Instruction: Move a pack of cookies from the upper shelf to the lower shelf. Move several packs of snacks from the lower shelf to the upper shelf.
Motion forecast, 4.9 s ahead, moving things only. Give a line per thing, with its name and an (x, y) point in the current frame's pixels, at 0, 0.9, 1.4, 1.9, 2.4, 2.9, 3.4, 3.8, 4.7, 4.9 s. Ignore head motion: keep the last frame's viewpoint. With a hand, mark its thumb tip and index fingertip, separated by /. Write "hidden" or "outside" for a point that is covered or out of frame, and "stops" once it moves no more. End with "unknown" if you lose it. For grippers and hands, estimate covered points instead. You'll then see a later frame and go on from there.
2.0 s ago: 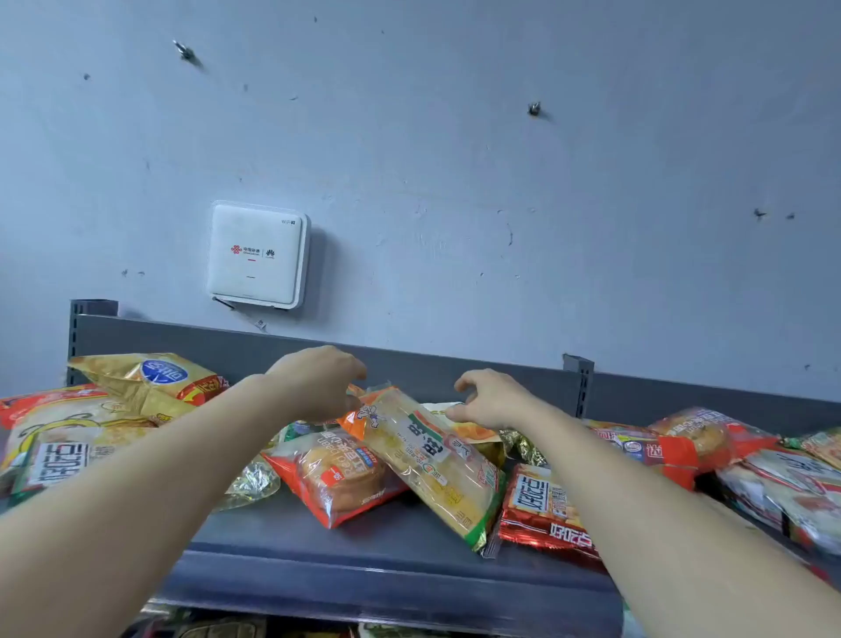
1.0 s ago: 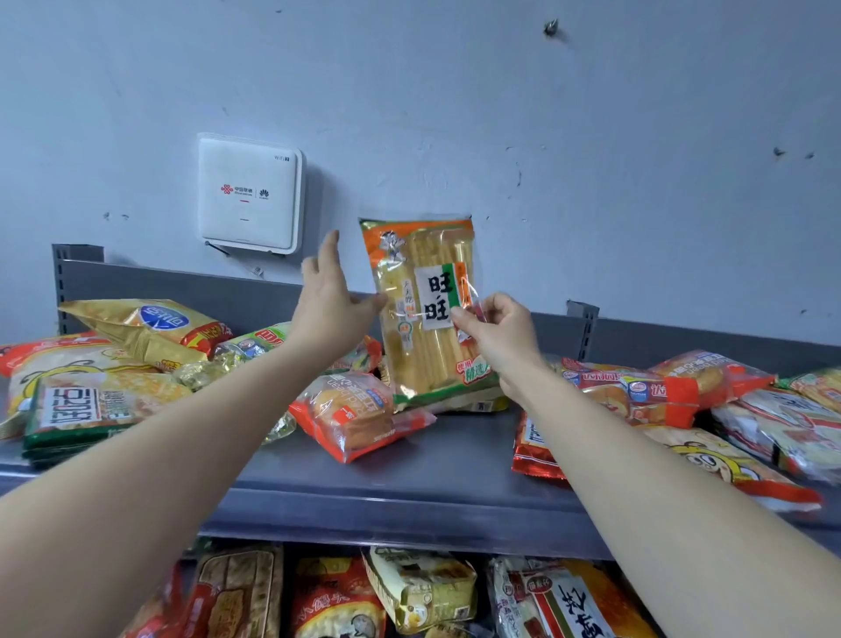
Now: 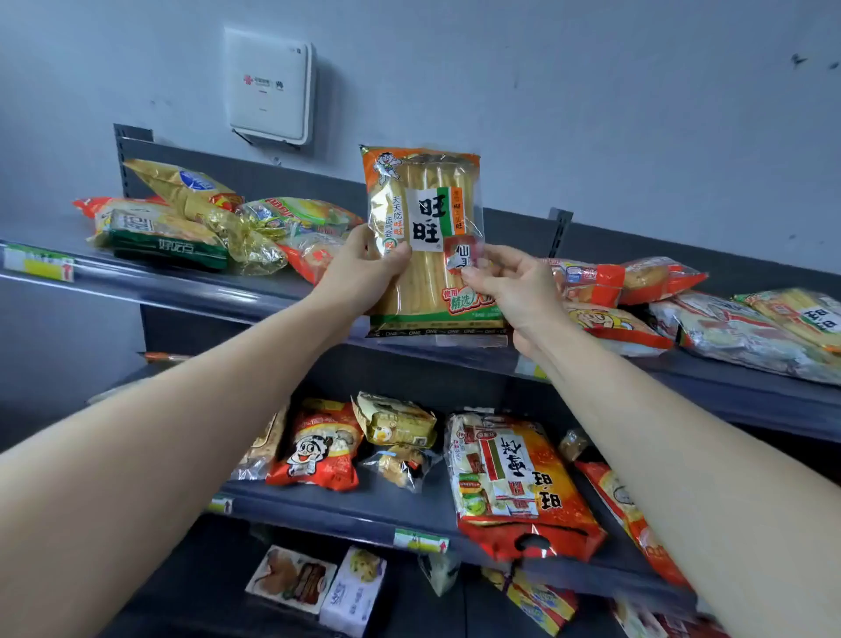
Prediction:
orange and green rice cracker pack: (430, 245) (376, 525) (386, 506) (376, 499) (386, 487) (410, 487) (436, 481) (436, 481) hidden hidden
small clear toast packet: (401, 466) (401, 466) (401, 466) (401, 466) (443, 427) (462, 446) (499, 443) (626, 467) outside outside
left hand: (408, 244)/(387, 230) (335, 563)/(347, 520) (363, 528)/(344, 484) (354, 519)/(341, 477) (363, 499)/(353, 461) (394, 486)/(380, 450) (482, 434)/(475, 425) (585, 461)/(582, 451) outside outside
right hand: (459, 274)/(468, 248) (416, 513)/(415, 508) (434, 505)/(428, 500) (418, 487)/(426, 483) (467, 425)/(461, 418) (490, 426)/(480, 408) (519, 400)/(511, 390) (663, 464)/(670, 452) outside outside

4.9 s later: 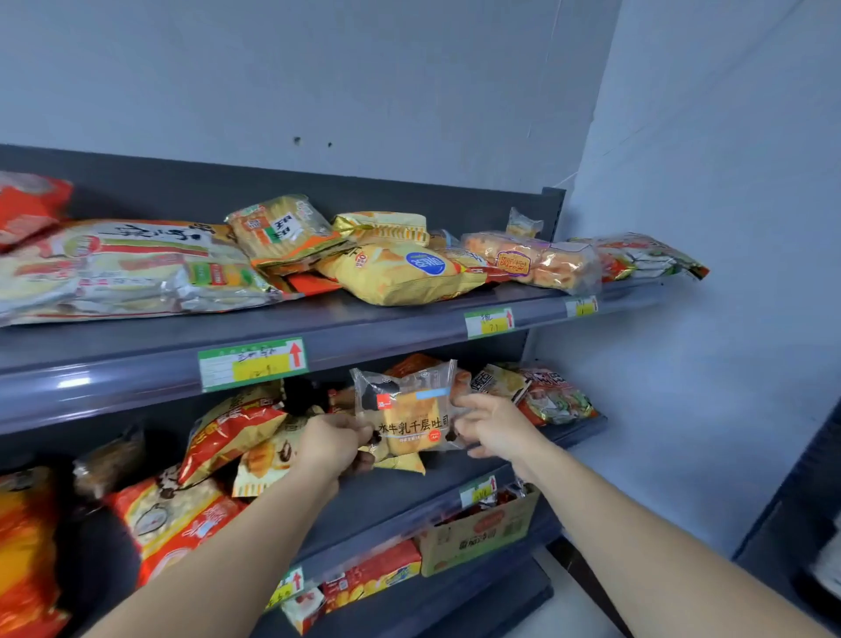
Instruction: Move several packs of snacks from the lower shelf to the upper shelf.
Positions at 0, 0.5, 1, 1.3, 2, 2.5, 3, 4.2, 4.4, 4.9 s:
small clear toast packet: (409, 413) (425, 419) (428, 460) (427, 469) (445, 463) (440, 471) (440, 471) (440, 471) hidden hidden
orange Daliyuan pie bag: (420, 367) (420, 367) (420, 367) (427, 389) (442, 372) (437, 376) (417, 389) (329, 466) (296, 510) outside
left hand: (365, 433)/(365, 427) (396, 423)/(402, 421) (411, 463)/(420, 465) (413, 469)/(421, 471) (445, 457)/(441, 457) (464, 454)/(426, 442) (414, 407)/(359, 369) (325, 490)/(276, 485) (292, 545)/(247, 558) outside
right hand: (457, 424)/(452, 399) (479, 392)/(477, 393) (473, 403)/(481, 401) (450, 398)/(462, 412) (465, 351)/(470, 343) (485, 340)/(488, 346) (472, 349)/(462, 356) (373, 425)/(356, 395) (335, 444)/(335, 423) (192, 531)/(233, 513)

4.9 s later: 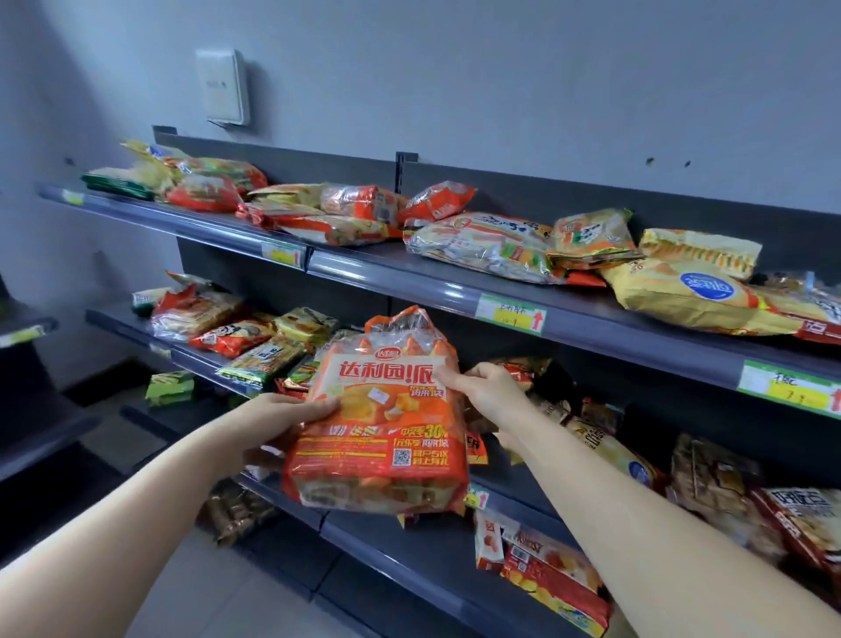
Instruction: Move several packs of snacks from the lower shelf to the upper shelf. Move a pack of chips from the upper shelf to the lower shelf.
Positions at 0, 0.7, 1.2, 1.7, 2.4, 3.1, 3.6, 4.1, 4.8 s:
orange Daliyuan pie bag: (384, 418) (414, 257) (448, 214) (486, 207) (488, 234) (488, 282) (488, 282) (488, 282) hidden
large orange snow cracker bag: (486, 246) (510, 242) (535, 233) (580, 220) (549, 83) (518, 159) (469, 137) (308, 131) (101, 86)
left hand: (348, 402)/(331, 418) (366, 259)/(357, 267) (410, 210)/(401, 220) (439, 180)/(431, 180) (439, 203)/(441, 202) (459, 137)/(454, 182) (416, 149)/(409, 166) (268, 154)/(244, 160) (73, 137)/(32, 122)
right hand: (430, 366)/(452, 382) (502, 238)/(502, 241) (534, 250)/(534, 257) (569, 144)/(563, 160) (633, 9)/(626, 17) (585, 44)/(575, 46) (546, 7)/(535, 1) (375, 35)/(391, 31) (148, 104)/(157, 97)

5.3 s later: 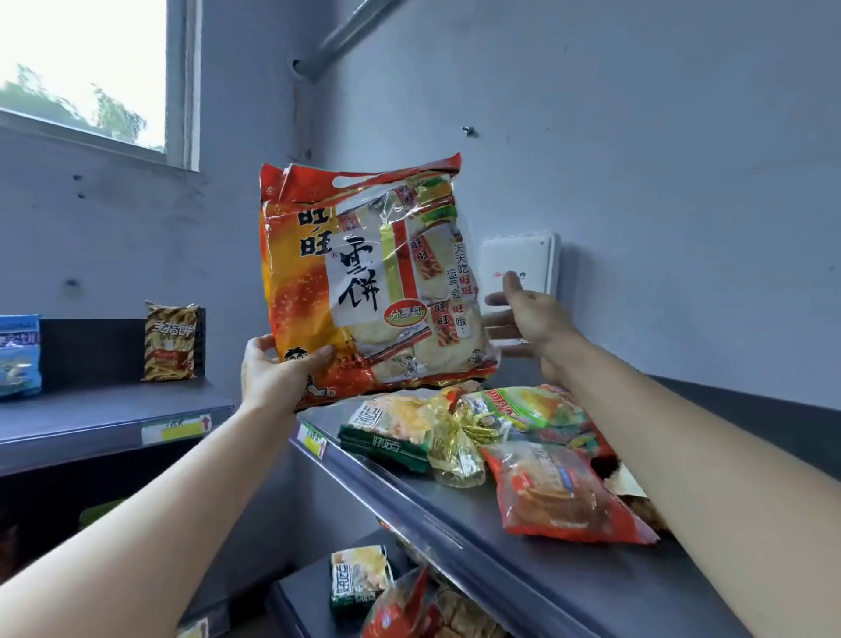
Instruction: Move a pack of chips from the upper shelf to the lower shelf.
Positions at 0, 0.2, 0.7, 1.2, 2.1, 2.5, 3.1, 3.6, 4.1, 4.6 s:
large orange snow cracker bag: (374, 280) (364, 270) (396, 277) (425, 283) (520, 352) (529, 328) stops
yellow Copico chips bag: (441, 380) (441, 380) (436, 392) (477, 347) (506, 340) (468, 317) (403, 315) (271, 363) (176, 526) (249, 598)
left hand: (339, 348)/(290, 337) (334, 326)/(294, 319) (347, 315)/(322, 310) (372, 315)/(352, 315) (428, 353)/(415, 318) (460, 331)/(451, 305) (374, 319)/(379, 313) (245, 358)/(256, 355) (125, 524)/(172, 498) (233, 586)/(237, 561)
right hand: (505, 270)/(483, 301) (474, 315)/(464, 328) (392, 385)/(420, 350) (459, 321)/(470, 320) (507, 280)/(505, 282) (486, 249)/(483, 269) (411, 306)/(421, 287) (282, 354)/(304, 336) (218, 461)/(218, 448) (288, 538)/(290, 530)

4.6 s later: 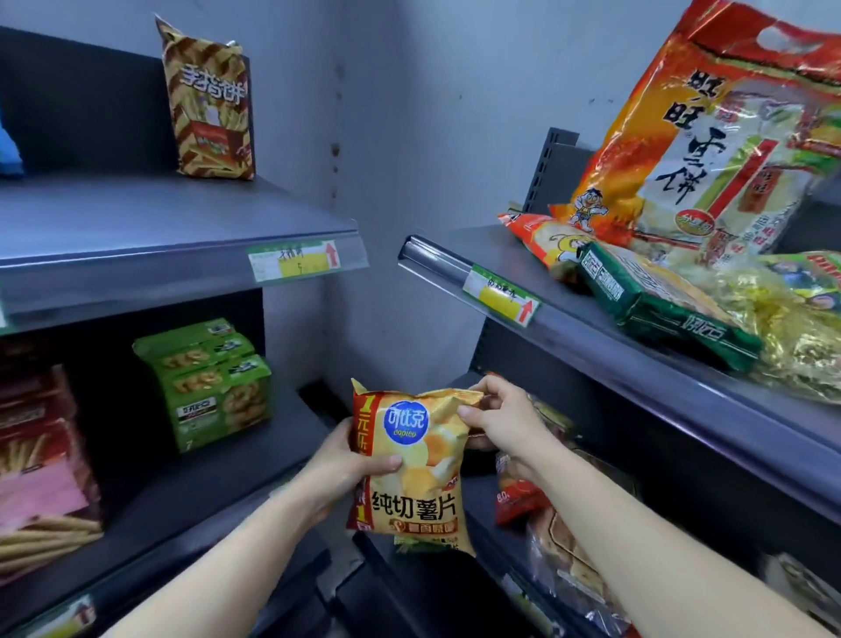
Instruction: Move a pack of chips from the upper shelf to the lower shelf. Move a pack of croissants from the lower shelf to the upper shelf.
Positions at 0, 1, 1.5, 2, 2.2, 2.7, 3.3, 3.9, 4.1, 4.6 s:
yellow Copico chips bag: (413, 467) (465, 378) (524, 372) stops
orange and green rice cracker pack: (552, 418) (537, 396) (547, 405) (557, 413) (555, 415) (526, 409) (657, 500) outside outside outside
left hand: (408, 463)/(384, 426) (464, 367)/(449, 358) (516, 371)/(507, 356) (519, 370)/(510, 369) (545, 392)/(525, 408) (498, 395)/(504, 365) (589, 495)/(584, 403) outside outside outside
right hand: (458, 410)/(463, 402) (564, 404)/(564, 398) unknown

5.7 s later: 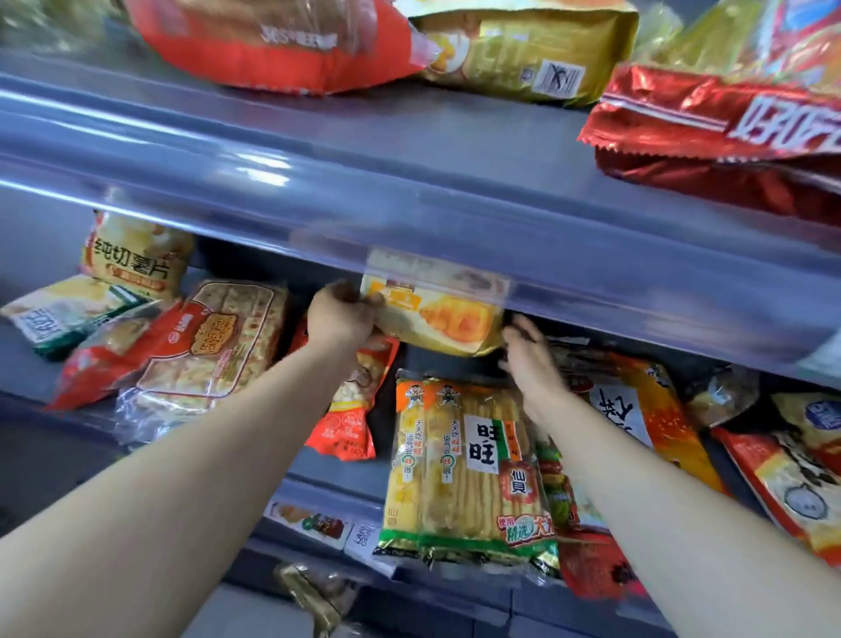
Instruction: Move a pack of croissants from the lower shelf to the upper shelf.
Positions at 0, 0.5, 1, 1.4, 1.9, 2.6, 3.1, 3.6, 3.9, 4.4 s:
pale yellow croissant pack: (435, 303) (446, 365) outside hidden hidden hidden hidden outside outside outside
left hand: (371, 308)/(361, 296) (377, 442)/(362, 419) outside/(562, 558) unknown
right hand: (499, 322)/(501, 320) (519, 377)/(543, 338) outside unknown

